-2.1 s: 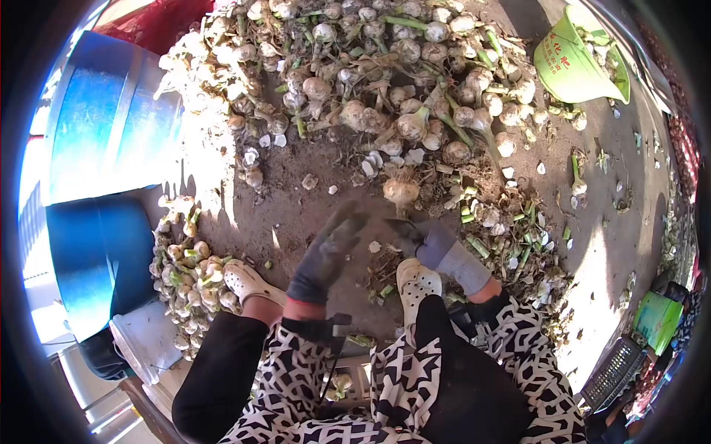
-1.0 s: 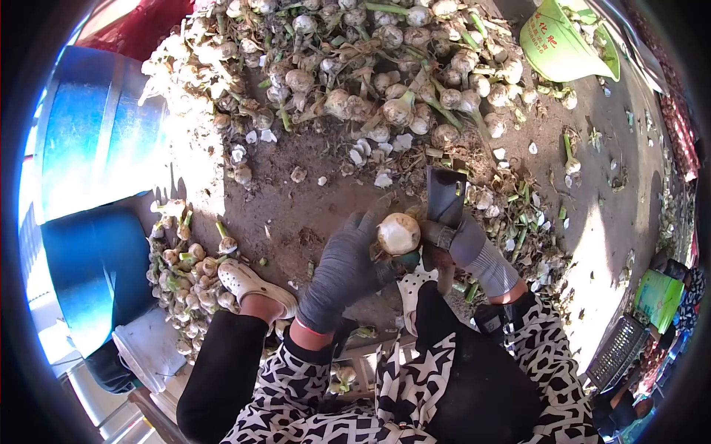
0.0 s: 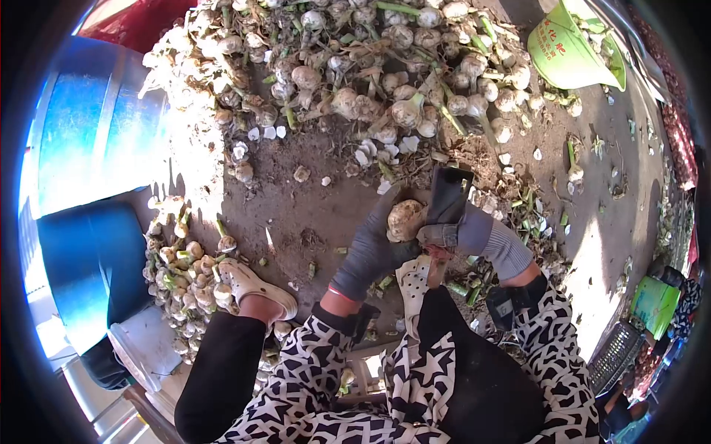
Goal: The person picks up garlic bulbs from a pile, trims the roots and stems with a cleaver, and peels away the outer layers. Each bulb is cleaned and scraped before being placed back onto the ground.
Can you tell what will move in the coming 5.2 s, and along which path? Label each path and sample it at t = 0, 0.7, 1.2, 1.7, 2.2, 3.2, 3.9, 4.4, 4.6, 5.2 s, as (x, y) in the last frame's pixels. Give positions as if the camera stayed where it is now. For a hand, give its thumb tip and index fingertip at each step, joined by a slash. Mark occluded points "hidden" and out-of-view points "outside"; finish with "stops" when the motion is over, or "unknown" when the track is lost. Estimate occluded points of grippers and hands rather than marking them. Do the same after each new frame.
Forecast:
cleaver: (448, 200) (459, 208) (467, 215) (462, 196) (457, 182) (418, 244) (430, 246) (472, 219) (462, 219) (463, 207)
garlic bulb: (405, 220) (436, 291) (407, 260) (207, 270) hidden hidden hidden hidden hidden hidden
garlic bulb: (428, 123) (428, 123) (428, 123) (428, 123) (428, 123) (386, 195) (423, 235) (438, 255) (421, 252) hidden
garlic bulb: (405, 112) (405, 112) (405, 112) (408, 109) (403, 170) stops
left hand: (419, 243)/(402, 186) (451, 310)/(433, 246) (417, 271)/(417, 245) (232, 275)/(222, 263) (389, 212)/(372, 185) (407, 223)/(401, 193) (423, 258)/(420, 232) (434, 284)/(416, 218) (419, 274)/(404, 231) (216, 298)/(203, 287)
right hand: (428, 232)/(426, 229) (447, 232)/(449, 223) (440, 242)/(439, 241) (423, 135)/(424, 131) (446, 198)/(451, 200) (424, 250)/(424, 238) (441, 245)/(443, 224) (451, 244)/(447, 248) (439, 248)/(435, 247) (415, 195)/(406, 186)

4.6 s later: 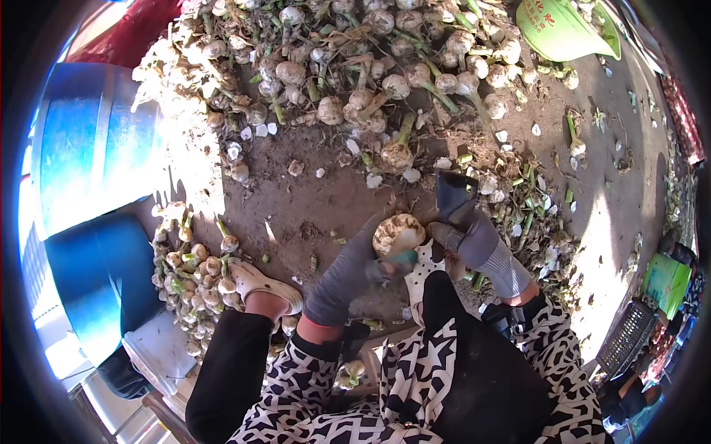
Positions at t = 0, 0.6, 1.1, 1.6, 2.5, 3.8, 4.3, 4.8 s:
cleaver: (454, 200) (452, 187) (448, 174) (386, 239) (437, 193) (450, 197) (398, 164) (353, 139)
garlic bulb: (396, 155) (392, 153) (363, 207) (366, 221) (385, 242) (404, 255) (324, 291) hidden
garlic bulb: (396, 87) (396, 87) (396, 87) (396, 87) (396, 87) (396, 87) (396, 87) (375, 111)
left hand: (410, 260)/(395, 216) (218, 297)/(205, 287) (373, 244)/(357, 181) (372, 258)/(368, 205) (406, 276)/(377, 208) (417, 299)/(392, 216) (312, 305)/(317, 262) (270, 211)/(293, 206)
right hand: (432, 232)/(428, 231) (408, 179)/(399, 171) (420, 207)/(402, 187) (415, 242)/(409, 213) (416, 225)/(410, 222) (430, 224)/(426, 227) (436, 209)/(434, 205) (364, 154)/(363, 149)

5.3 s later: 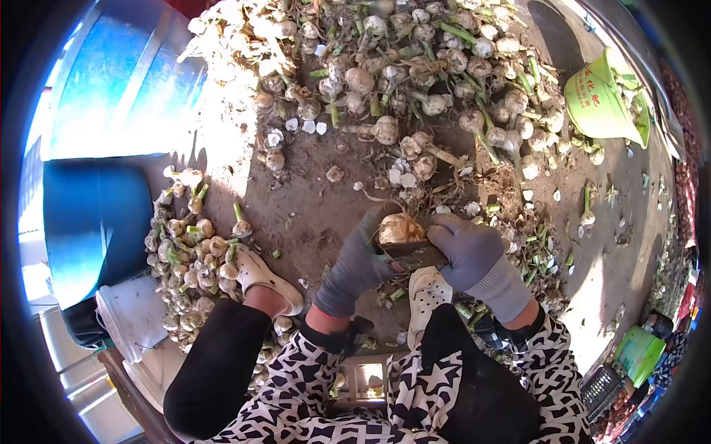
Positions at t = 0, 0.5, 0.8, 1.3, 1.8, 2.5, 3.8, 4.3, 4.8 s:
cleaver: (411, 254) (457, 225) (457, 237) (453, 237) (448, 236) (461, 234) hidden (473, 215) (427, 269)
garlic bulb: (399, 231) (437, 275) (419, 268) hidden hidden hidden hidden hidden hidden
garlic bulb: (424, 166) (424, 166) (424, 166) (424, 166) (400, 222) (439, 304) hidden hidden hidden
garlic bulb: (411, 147) (411, 147) (411, 147) (411, 147) (411, 147) (411, 147) (454, 149) (440, 250) (434, 244)
left hand: (413, 268)/(399, 206) (434, 319)/(433, 245) (419, 289)/(413, 234) (230, 265)/(222, 251) (415, 248)/(401, 201) (456, 331)/(451, 257) (256, 267)/(225, 237) (431, 266)/(438, 220) (440, 281)/(415, 217)
right hand: (438, 259)/(433, 235) (448, 248)/(449, 243) (441, 257)/(436, 249) (445, 170)/(448, 166) (445, 253)/(441, 234) (457, 246)/(459, 238) (437, 178)/(437, 171) (446, 246)/(439, 240) (454, 280)/(450, 248)

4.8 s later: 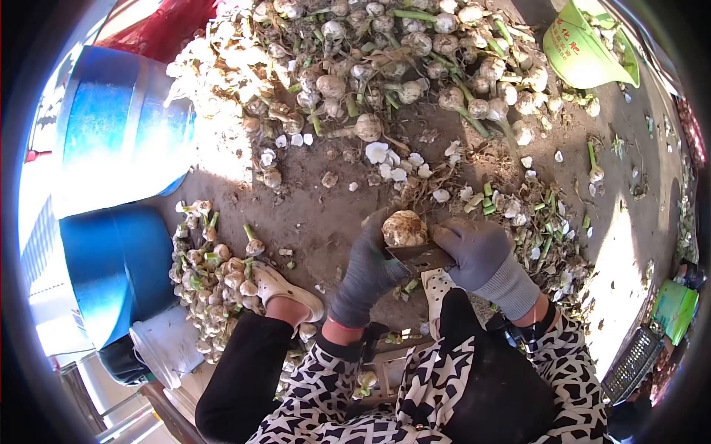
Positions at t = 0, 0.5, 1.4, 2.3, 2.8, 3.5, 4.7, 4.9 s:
cleaver: (418, 256) (427, 262) (440, 234) (491, 238) (556, 287) (625, 350) (434, 150) (397, 194)
garlic bulb: (404, 230) (420, 234) (392, 267) outside hidden hidden hidden hidden
garlic bulb: (369, 128) (369, 128) (369, 128) (369, 128) (369, 128) (369, 128) (376, 143) (396, 180)
left hand: (427, 266)/(396, 207) (431, 274)/(414, 223) (402, 279)/(401, 246) outside/(128, 415) unknown
right hand: (448, 264)/(437, 232) (448, 261)/(445, 233) (448, 246)/(452, 246) (475, 260)/(470, 258) unknown

